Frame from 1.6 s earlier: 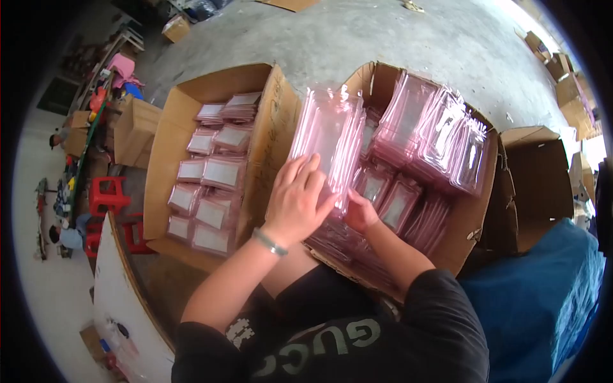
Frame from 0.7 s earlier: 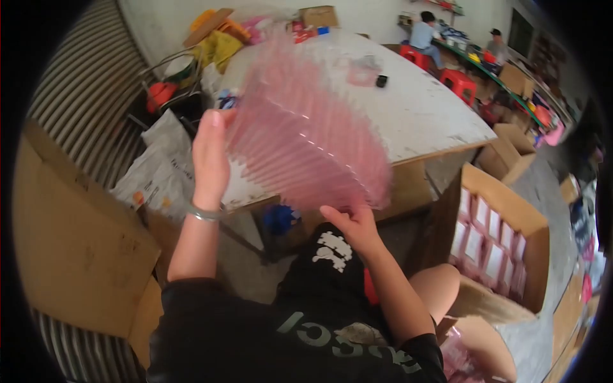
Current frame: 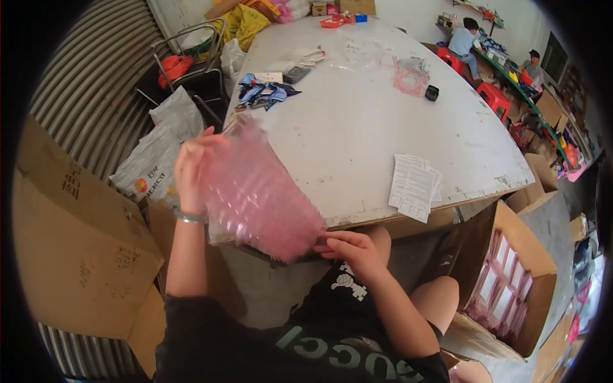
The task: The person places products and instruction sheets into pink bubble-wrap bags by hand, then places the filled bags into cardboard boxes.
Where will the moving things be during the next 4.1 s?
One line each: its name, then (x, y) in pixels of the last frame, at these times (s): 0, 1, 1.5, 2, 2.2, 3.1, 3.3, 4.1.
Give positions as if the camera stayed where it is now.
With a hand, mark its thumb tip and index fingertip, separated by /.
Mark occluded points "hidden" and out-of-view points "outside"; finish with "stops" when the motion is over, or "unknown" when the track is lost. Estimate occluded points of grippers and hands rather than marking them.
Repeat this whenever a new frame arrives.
stack of pink clear pouches: (257, 191) (261, 128) hidden hidden hidden hidden hidden hidden
left hand: (196, 147)/(204, 153) (218, 94)/(229, 87) unknown
right hand: (325, 241)/(319, 236) (341, 237)/(335, 228) unknown

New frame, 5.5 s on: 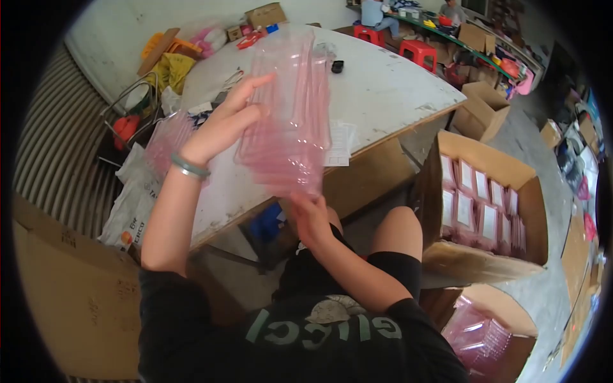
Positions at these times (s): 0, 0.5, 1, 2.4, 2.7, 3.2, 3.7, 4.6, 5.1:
stack of pink clear pouches: (287, 113) (260, 119) (225, 157) (231, 150) (236, 143) (240, 130) (256, 133) stops
pink-edged clear pouch: hidden hidden hidden hidden hidden hidden (490, 311) (511, 325) (470, 177)
left hand: (260, 111)/(271, 80) (223, 109)/(240, 87) (208, 144)/(231, 117) (220, 176)/(201, 159) (236, 149)/(210, 143) (220, 155)/(206, 145) (244, 158)/(234, 145) (464, 238)/(468, 212) (461, 166)/(465, 149)
right hand: (297, 198)/(305, 189) (309, 166)/(302, 176) (268, 148)/(255, 161) (253, 155)/(245, 135) (254, 159)/(245, 128) (244, 190)/(248, 175) (442, 217)/(450, 213) (497, 333)/(498, 331) (494, 351)/(492, 369)

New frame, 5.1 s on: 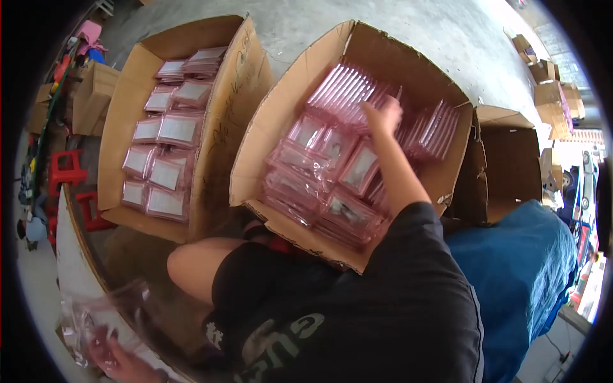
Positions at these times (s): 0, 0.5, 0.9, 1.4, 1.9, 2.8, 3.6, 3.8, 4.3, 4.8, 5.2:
pink-edged clear pouch: (107, 316) (121, 363) outside outside hidden hidden hidden hidden hidden hidden hidden
stack of pink clear pouches: (397, 113) (394, 108) (390, 103) hidden hidden hidden hidden hidden (282, 165) outside outside

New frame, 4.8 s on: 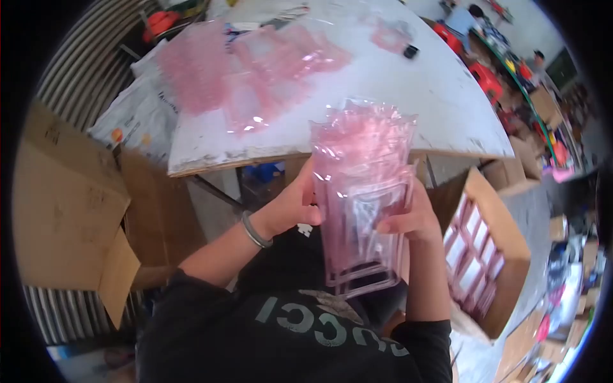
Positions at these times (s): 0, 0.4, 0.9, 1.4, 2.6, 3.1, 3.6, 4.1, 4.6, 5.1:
stack of pink clear pouches: (364, 191) (254, 159) (190, 141) (199, 136) outside (270, 41) (260, 36) stops
left hand: (323, 218)/(336, 150) (215, 195)/(228, 124) (160, 149)/(207, 121) (146, 129)/(192, 87) (190, 207)/(189, 197) (214, 267)/(208, 256) (204, 251)/(199, 244) (235, 238)/(233, 238) (232, 230)/(226, 234) (232, 221)/(234, 226)
right hand: (381, 228)/(379, 162) (281, 174)/(295, 131) (214, 160)/(236, 94) (218, 152)/(246, 108) outside/(337, 3) (274, 8)/(291, 21) (285, 35)/(312, 20) (159, 204)/(143, 199) (199, 210)/(198, 209) (262, 188)/(268, 185)

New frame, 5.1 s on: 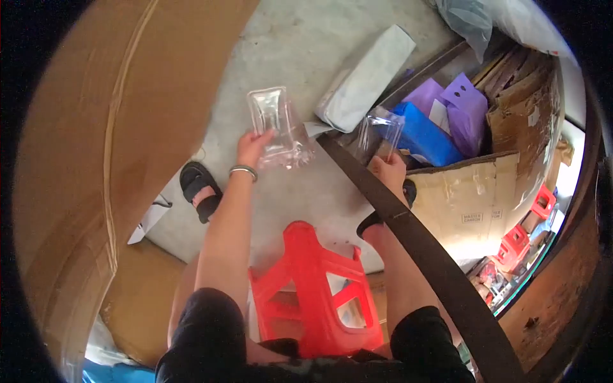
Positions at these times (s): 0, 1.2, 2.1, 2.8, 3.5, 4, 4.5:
pink-edged clear pouch: (380, 134) outside hidden hidden hidden hidden hidden
pink-edged clear pouch: hidden hidden (527, 375) outside outside hidden hidden

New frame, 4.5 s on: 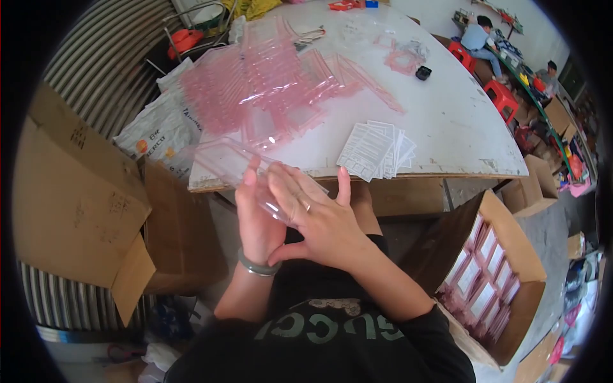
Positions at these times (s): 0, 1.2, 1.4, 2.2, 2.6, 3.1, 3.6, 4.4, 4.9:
pink-edged clear pouch: (244, 172) (238, 174) (240, 173) (236, 173) (238, 176) (245, 177) (262, 182) (372, 151) (427, 139)
white instruction sheet: (364, 151) (365, 151) (362, 157) (280, 199) (280, 205) (265, 195) (263, 178) hidden hidden
pink-edged clear pouch: (370, 84) (370, 84) (370, 84) (370, 84) (370, 84) (370, 84) (370, 84) (370, 84) (372, 58)
left hand: (239, 174)/(266, 156) (210, 177)/(250, 157) (210, 175)/(254, 159) (204, 175)/(260, 157) (210, 175)/(263, 159) (215, 180)/(269, 154) (243, 189)/(288, 164) (257, 141)/(239, 133) (272, 157)/(276, 147)
right hand: (275, 257)/(275, 177) (368, 184)/(367, 169) (383, 163)/(378, 156) (332, 194)/(328, 185) (326, 209)/(321, 196) (316, 211)/(306, 198) (305, 206)/(299, 185) (401, 141)/(403, 116) (388, 91)/(388, 84)

